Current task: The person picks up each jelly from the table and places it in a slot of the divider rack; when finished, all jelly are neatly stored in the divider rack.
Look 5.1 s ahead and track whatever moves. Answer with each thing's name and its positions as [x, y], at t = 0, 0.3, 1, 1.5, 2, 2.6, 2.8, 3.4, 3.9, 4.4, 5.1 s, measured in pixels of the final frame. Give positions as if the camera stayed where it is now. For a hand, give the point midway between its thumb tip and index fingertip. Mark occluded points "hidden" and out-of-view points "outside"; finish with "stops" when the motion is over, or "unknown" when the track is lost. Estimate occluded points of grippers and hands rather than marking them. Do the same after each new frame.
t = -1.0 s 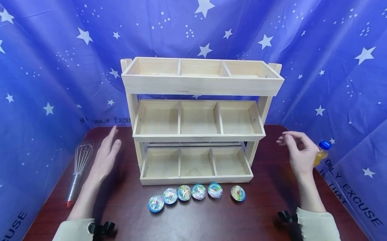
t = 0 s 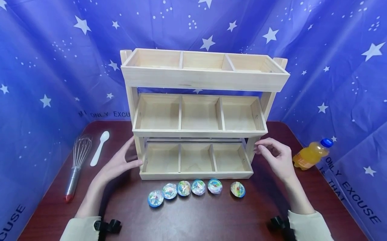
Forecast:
small round jelly cup: [238, 189] [238, 189] [238, 189] [238, 189] [238, 189] [237, 189] [237, 190] [237, 186] [224, 168] [210, 161] [193, 155]
left hand: [141, 148] [142, 153] stops
right hand: [262, 147] [260, 147] [246, 163] [240, 180] [240, 187] [237, 191] [237, 192] [237, 188] [225, 170] [211, 162] [194, 157]

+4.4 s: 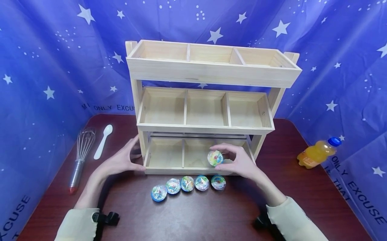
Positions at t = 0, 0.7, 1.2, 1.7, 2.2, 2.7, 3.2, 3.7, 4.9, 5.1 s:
small round jelly cup: [215, 158] [197, 152] [187, 147] [176, 143] [163, 140] [161, 145] [161, 148] stops
right hand: [216, 159] [198, 153] [187, 149] [175, 145] [162, 142] [160, 149] [160, 152] [161, 152] [183, 150] [188, 152]

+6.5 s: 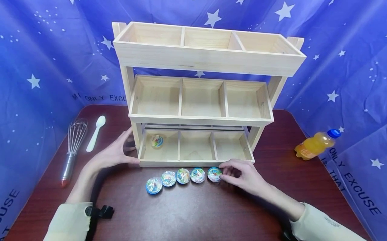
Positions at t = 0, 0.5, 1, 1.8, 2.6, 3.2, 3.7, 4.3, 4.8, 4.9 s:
small round jelly cup: [214, 175] [214, 175] [214, 175] [215, 176] [219, 167] [218, 156] [213, 151] [202, 145] [188, 146] [186, 147]
right hand: [224, 174] [223, 178] [220, 177] [218, 179] [223, 169] [221, 157] [216, 152] [204, 148] [190, 149] [187, 149]

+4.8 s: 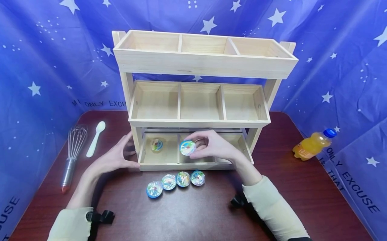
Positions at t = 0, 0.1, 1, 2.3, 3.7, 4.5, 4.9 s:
small round jelly cup: [187, 148] [185, 149] [170, 149] [166, 154] stops
right hand: [189, 151] [186, 152] [171, 151] [166, 157] [167, 158] [167, 157] [168, 154]

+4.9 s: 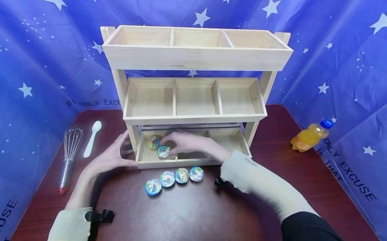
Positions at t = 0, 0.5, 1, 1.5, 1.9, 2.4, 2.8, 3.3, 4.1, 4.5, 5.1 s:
right hand: [165, 152] [175, 145] [189, 152] [200, 162] [204, 168] [202, 171] [197, 175] [197, 176] [200, 179] [200, 178] [203, 173]

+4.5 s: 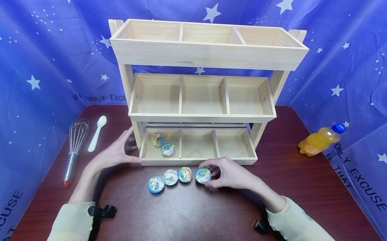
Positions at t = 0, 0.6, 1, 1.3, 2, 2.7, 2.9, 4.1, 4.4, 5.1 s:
small round jelly cup: [203, 175] [205, 170] [208, 161] [206, 156] [197, 142] [191, 135] [189, 137] [188, 140] stops
right hand: [204, 179] [207, 173] [210, 164] [209, 159] [200, 144] [193, 136] [192, 138] [190, 141] [191, 141] [199, 133]

